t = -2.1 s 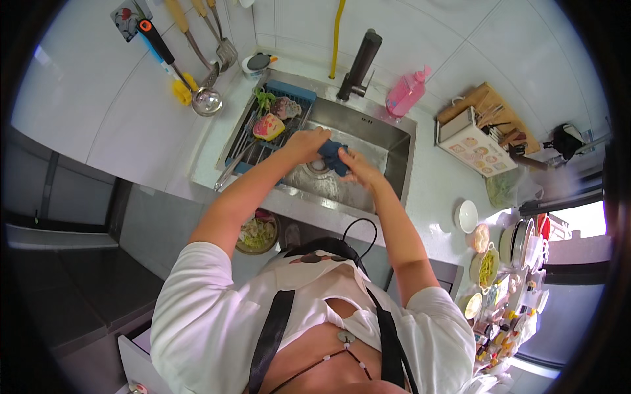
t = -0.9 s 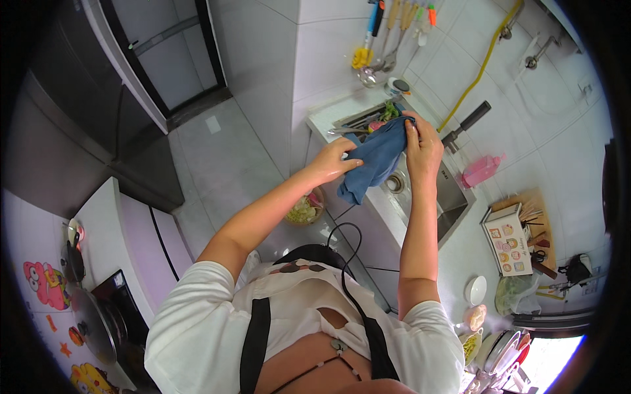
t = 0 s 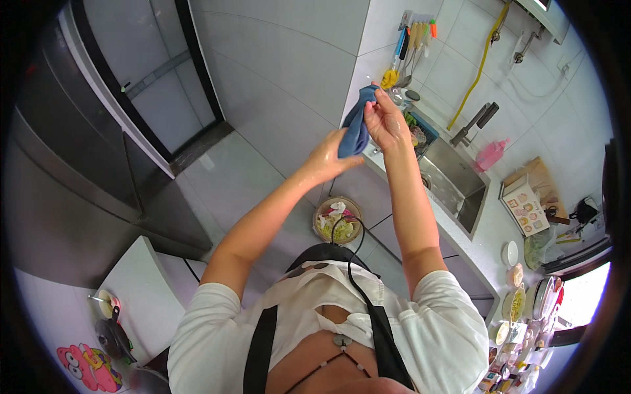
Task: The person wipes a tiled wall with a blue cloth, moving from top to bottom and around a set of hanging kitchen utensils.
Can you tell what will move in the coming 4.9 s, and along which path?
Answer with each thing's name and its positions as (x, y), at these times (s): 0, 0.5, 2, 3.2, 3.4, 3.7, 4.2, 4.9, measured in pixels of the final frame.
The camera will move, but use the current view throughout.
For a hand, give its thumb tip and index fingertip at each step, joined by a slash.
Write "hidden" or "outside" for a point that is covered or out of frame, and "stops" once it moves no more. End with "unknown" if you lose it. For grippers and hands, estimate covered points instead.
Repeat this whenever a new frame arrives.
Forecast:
blue cleaning cloth: (356, 124) (344, 118) (363, 29) (362, 66) (359, 81) outside (343, 109) (330, 126)
left hand: (359, 156)/(354, 134) (321, 92)/(322, 88) outside outside outside outside (341, 4)/outside (356, 29)/(337, 8)
right hand: (379, 90)/(373, 83) (383, 97)/(381, 90) (347, 35)/(371, 15) (350, 58)/(368, 48) (348, 78)/(361, 65) outside (335, 113)/(347, 94) (324, 124)/(330, 116)

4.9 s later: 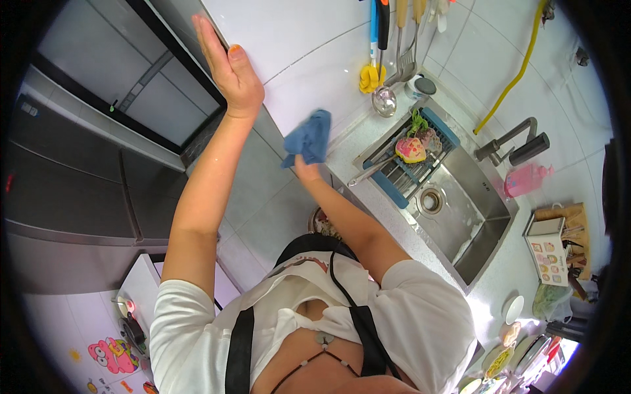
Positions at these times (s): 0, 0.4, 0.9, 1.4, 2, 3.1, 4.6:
blue cleaning cloth: (310, 138) (359, 117) (326, 144) (330, 128) outside hidden outside
left hand: (247, 40)/(210, 12) (250, 41)/(210, 13) (260, 36)/(227, 6) (259, 42)/(233, 12) (269, 16)/outside outside outside
right hand: (301, 137)/(309, 124) (362, 106)/(353, 107) (328, 131)/(329, 131) (323, 119)/(321, 114) outside unknown

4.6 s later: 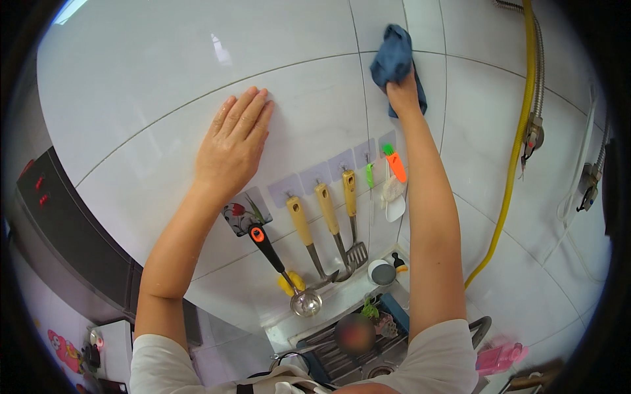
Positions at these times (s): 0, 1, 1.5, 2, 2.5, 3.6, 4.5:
blue cleaning cloth: (395, 62) (376, 26) (409, 109) (397, 13) (417, 142) (447, 155) (453, 146)
left hand: (259, 130)/(269, 102) (269, 134)/(274, 102) (269, 131)/(274, 100) (270, 136)/(275, 104) (271, 133)/(274, 114) (265, 130)/(271, 117) (384, 140)/(389, 123)
right hand: (387, 73)/(399, 51) (371, 33)/(375, 13) (403, 117)/(412, 101) (384, 22)/(394, 8) (422, 155)/(421, 142) (430, 151)/(421, 135) (450, 150)/(445, 125)

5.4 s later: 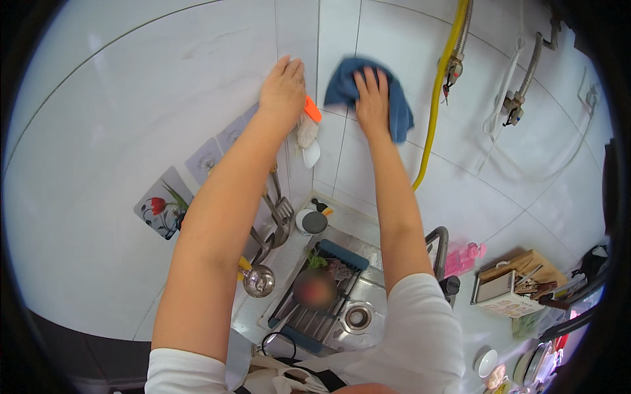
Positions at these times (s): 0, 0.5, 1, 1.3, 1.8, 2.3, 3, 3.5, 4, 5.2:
blue cleaning cloth: (370, 94) (391, 160) (354, 168) (376, 161) (363, 178) (265, 238) (162, 281) (109, 313) (71, 285) (95, 296)
left hand: (296, 90)/(298, 74) (293, 87)/(300, 72) (296, 87)/(300, 75) (287, 95)/(291, 85) (259, 206)/(268, 177) (108, 310)/(93, 306) (83, 324)/(59, 303) (75, 310)/(73, 300) (74, 303)/(72, 292) (55, 194)/(43, 177)
right hand: (361, 101)/(356, 78) (380, 160)/(386, 145) (345, 166)/(337, 152) (368, 160)/(366, 146) (361, 177)/(357, 167) (265, 243)/(278, 210) (156, 297)/(169, 260) (118, 316)/(96, 307) (91, 292)/(51, 272) (103, 311)/(80, 286)

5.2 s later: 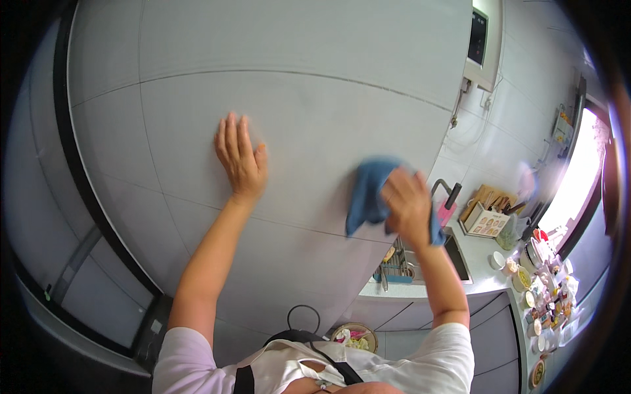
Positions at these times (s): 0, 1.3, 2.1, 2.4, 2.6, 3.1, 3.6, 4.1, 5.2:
blue cleaning cloth: (383, 197) (331, 113) (416, 126) (395, 110) (438, 112) (313, 17) (421, 9) outside outside
left hand: (262, 143)/(246, 118) (219, 118)/(213, 95) (226, 107)/(221, 83) (227, 111)/(225, 86) (199, 98)/(196, 75) (182, 45)/(179, 24) (223, 12)/outside (208, 9)/outside (208, 10)/outside
right hand: (396, 200)/(387, 182) (355, 119)/(346, 94) (438, 121)/(423, 102) (382, 110)/(402, 85) (428, 95)/(466, 93) (292, 11)/outside outside outside outside

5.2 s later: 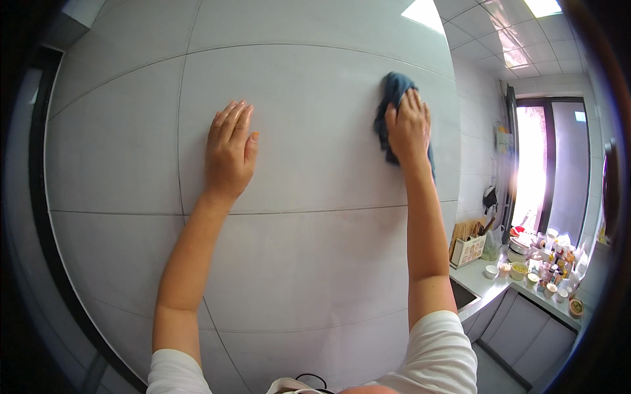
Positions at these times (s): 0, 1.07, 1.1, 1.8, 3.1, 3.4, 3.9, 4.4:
blue cleaning cloth: (399, 116) (342, 85) (341, 85) (321, 110) (237, 198) (239, 207) (424, 208) (437, 221)
left hand: (253, 132)/(252, 106) (188, 149)/(187, 126) (187, 150)/(185, 126) (199, 167)/(197, 143) (153, 226)/(150, 204) (155, 230)/(149, 210) (223, 229)/(220, 202) (230, 230)/(223, 203)
right hand: (394, 107)/(404, 92) (317, 74)/(328, 61) (327, 71)/(337, 57) (308, 101)/(318, 80) (217, 200)/(226, 177) (223, 207)/(228, 184) (421, 200)/(442, 191) (435, 210)/(454, 203)

